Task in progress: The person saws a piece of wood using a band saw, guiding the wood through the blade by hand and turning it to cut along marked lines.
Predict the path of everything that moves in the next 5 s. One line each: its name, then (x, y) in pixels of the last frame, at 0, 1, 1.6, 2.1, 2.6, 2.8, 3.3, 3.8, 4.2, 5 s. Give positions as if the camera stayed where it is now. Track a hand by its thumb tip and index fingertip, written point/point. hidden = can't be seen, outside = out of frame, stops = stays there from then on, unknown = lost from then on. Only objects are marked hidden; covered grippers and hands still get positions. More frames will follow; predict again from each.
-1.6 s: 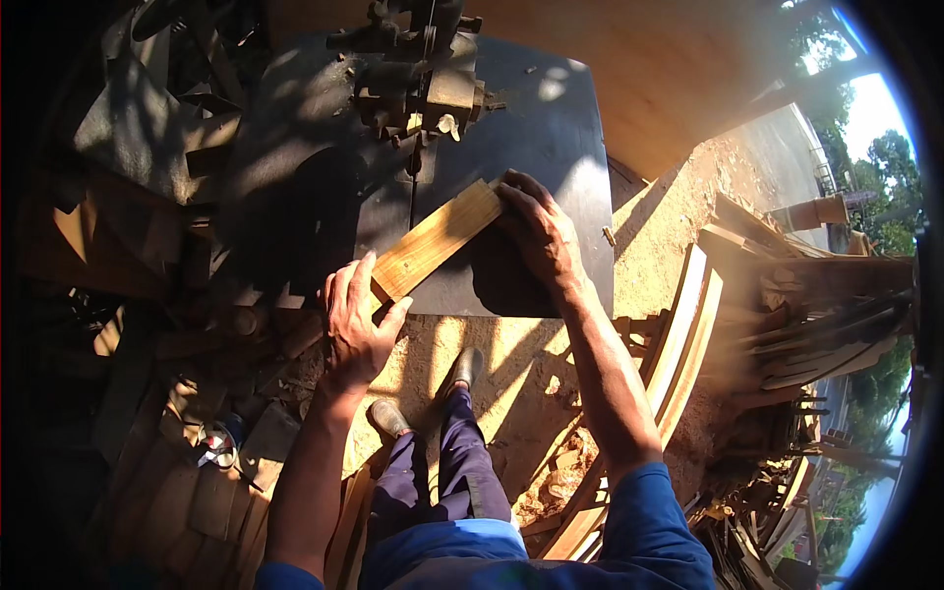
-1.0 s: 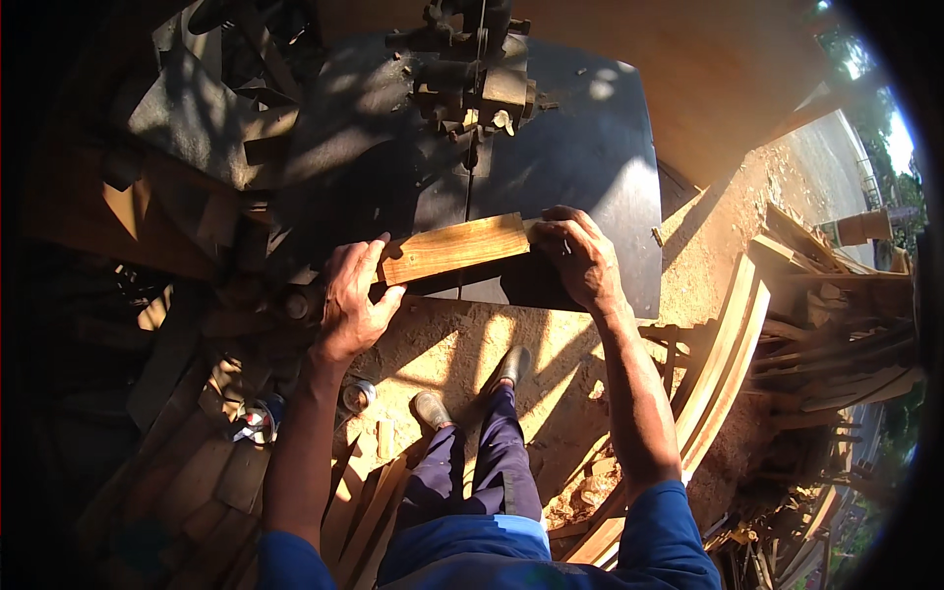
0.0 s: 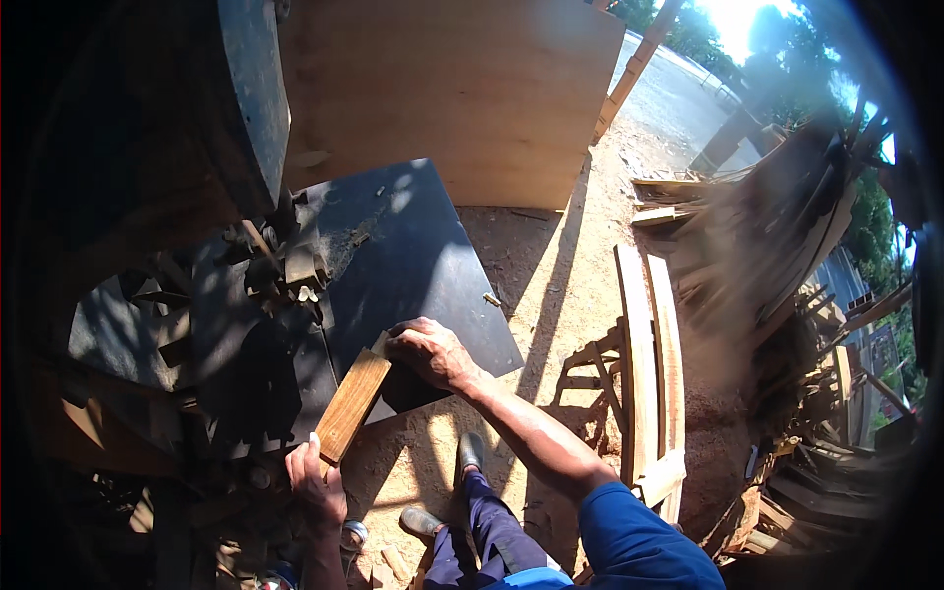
short wooden block with tenon ends: (352, 403) (291, 344) (283, 325) (284, 317) (286, 314) stops
left hand: (331, 467)/(313, 438) (265, 310)/(248, 293) (248, 300)/(233, 293) (250, 287)/(235, 278) stops
right hand: (398, 355)/(394, 346) (347, 398)/(346, 381) (336, 360)/(339, 337) (333, 355)/(335, 333) (333, 352)/(336, 330) stops

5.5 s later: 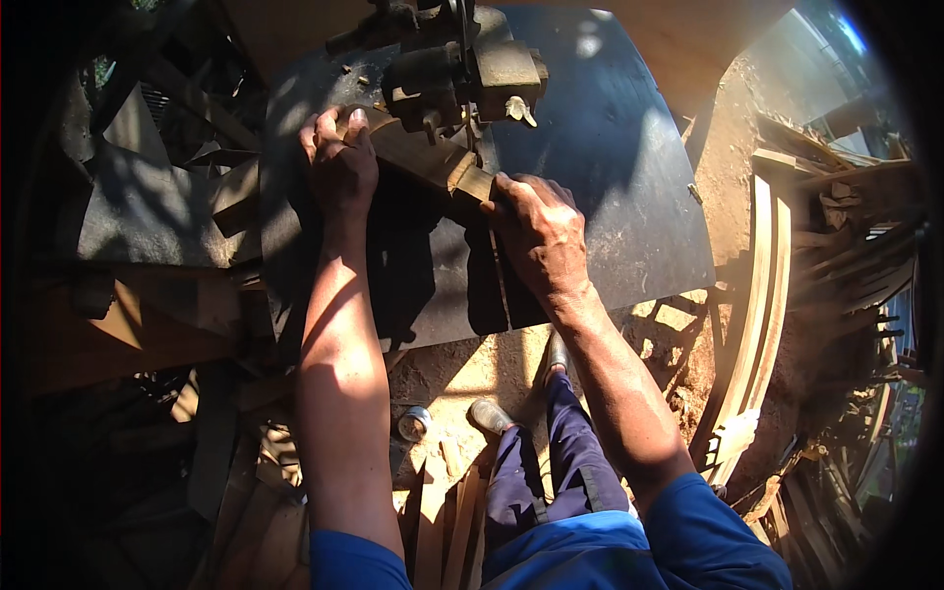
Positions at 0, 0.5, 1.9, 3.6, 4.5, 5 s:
short wooden block with tenon ends: (417, 153) (412, 155) (409, 157) (452, 318) (419, 240) (424, 170)
left hand: (363, 115)/(341, 110) (354, 122)/(335, 116) (342, 128)/(330, 120) (394, 398)/(379, 386) (359, 194)/(331, 173) (369, 121)/(350, 107)
right hand: (492, 207)/(503, 184) (493, 206)/(500, 185) (500, 205)/(499, 177) (579, 304)/(592, 288) (504, 314)/(500, 286) (487, 246)/(499, 225)

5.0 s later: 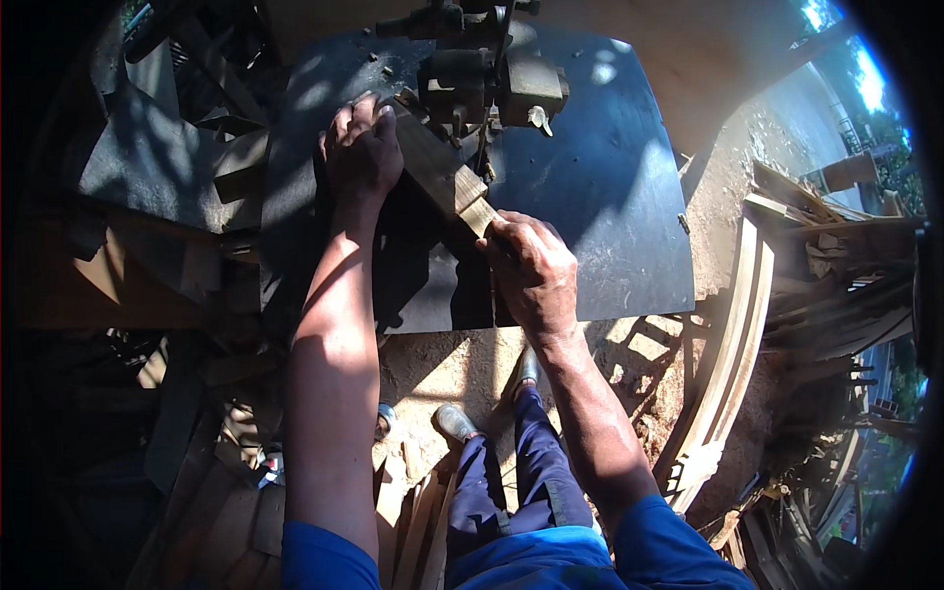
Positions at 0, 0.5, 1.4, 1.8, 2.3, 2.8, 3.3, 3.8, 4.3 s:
left hand: (387, 110)/(371, 94) (383, 100)/(373, 87) (383, 96)/(378, 85) (383, 95)/(378, 85) (377, 99)/(374, 88) (375, 100)/(372, 90) (370, 103)/(365, 93) (372, 102)/(365, 93) (377, 101)/(366, 88)
right hand: (483, 246)/(498, 228) (483, 228)/(497, 211) (490, 219)/(502, 200) (492, 216)/(503, 199) stops

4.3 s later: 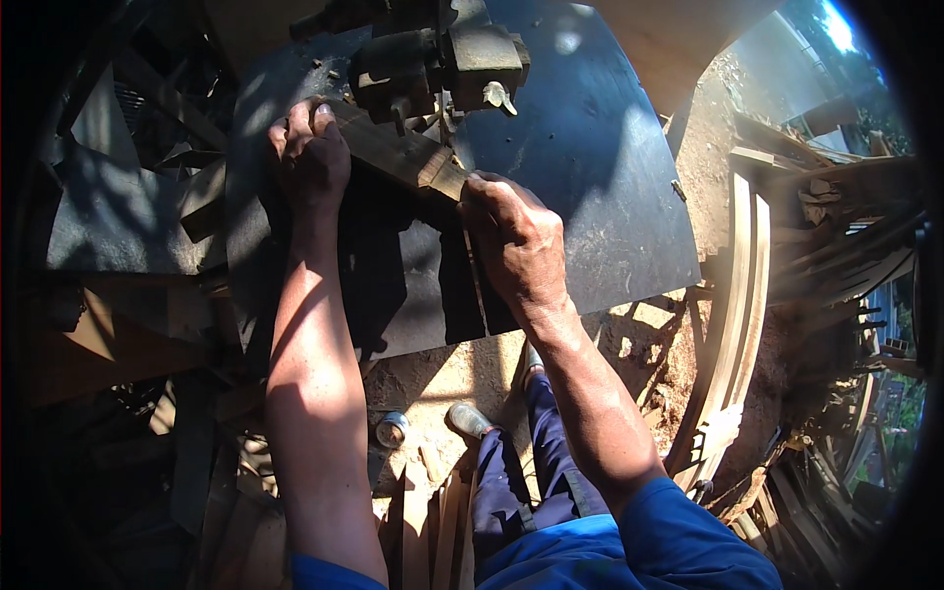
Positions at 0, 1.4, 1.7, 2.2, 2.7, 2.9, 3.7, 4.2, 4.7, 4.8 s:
short wooden block with tenon ends: (391, 150) (390, 148) (389, 147) (390, 147) (379, 168) (419, 241) (528, 244) (507, 186) (488, 171) (497, 173)
left hand: (327, 109)/(315, 97) (324, 109)/(317, 101) (322, 108)/(315, 101) (324, 109)/(313, 103) (320, 137)/(302, 134) (347, 220)/(319, 209) (446, 321)/(439, 295) (469, 296)/(457, 272) (452, 269)/(424, 254) (464, 261)/(436, 251)
right hand: (468, 207)/(475, 188) (470, 202)/(475, 181) (469, 200)/(473, 182) (470, 199)/(474, 181) (473, 220)/(475, 201) (528, 275)/(529, 253) (603, 217)/(605, 188) (565, 138)/(564, 124) (532, 123)/(538, 95) (537, 123)/(544, 97)

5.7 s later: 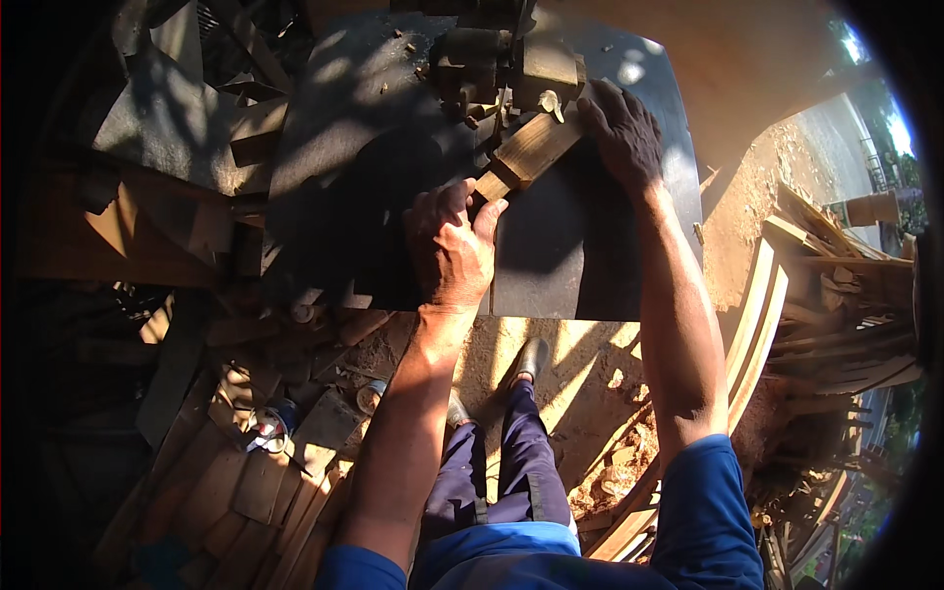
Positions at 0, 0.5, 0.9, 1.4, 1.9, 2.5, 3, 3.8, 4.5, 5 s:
left hand: (500, 202)/(472, 184) (497, 197)/(473, 180) (496, 195)/(471, 179) (496, 194)/(471, 177) (496, 189)/(468, 172) stops
right hand: (580, 105)/(600, 78) (585, 105)/(601, 79) (583, 105)/(597, 77) (583, 103)/(593, 77) (582, 96)/(595, 70) (580, 99)/(590, 73) (583, 95)/(595, 70) (579, 96)/(595, 73) (581, 98)/(579, 75) (578, 97)/(589, 71)

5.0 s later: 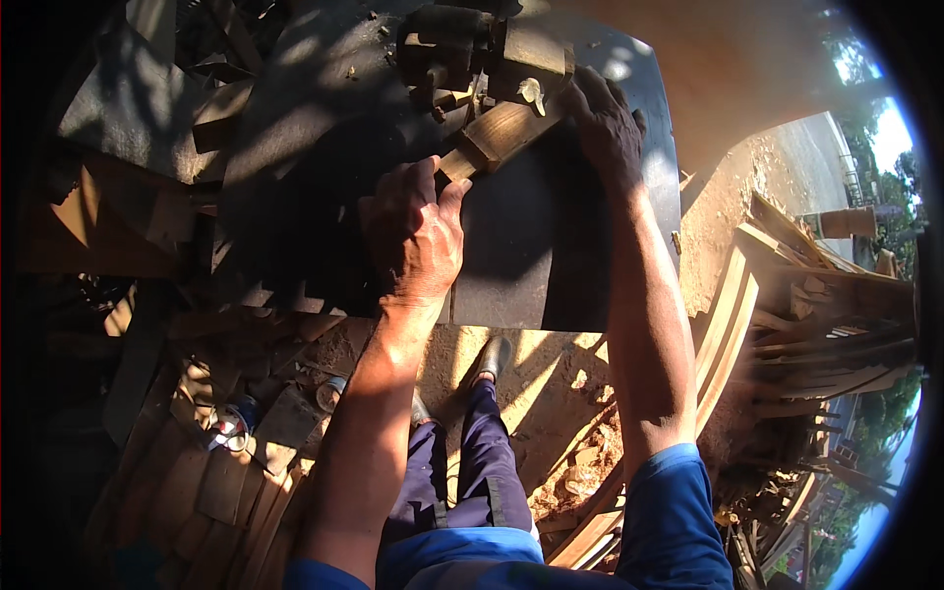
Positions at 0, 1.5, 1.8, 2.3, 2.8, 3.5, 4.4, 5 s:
short wooden block with tenon ends: (513, 125) (528, 140) (531, 147) (562, 281) (502, 502) (507, 563) outside outside
left hand: (459, 180)/(432, 164) (469, 195)/(442, 166) (447, 189)/(426, 163) (470, 330)/(454, 301) (494, 500)/(493, 485) (463, 557)/(463, 550) outside outside
right hand: (558, 93)/(571, 68) (581, 122)/(599, 101) (580, 150)/(600, 125) (602, 262)/(627, 245) (530, 495)/(552, 471) (541, 572)/(549, 552) outside outside/(554, 582)

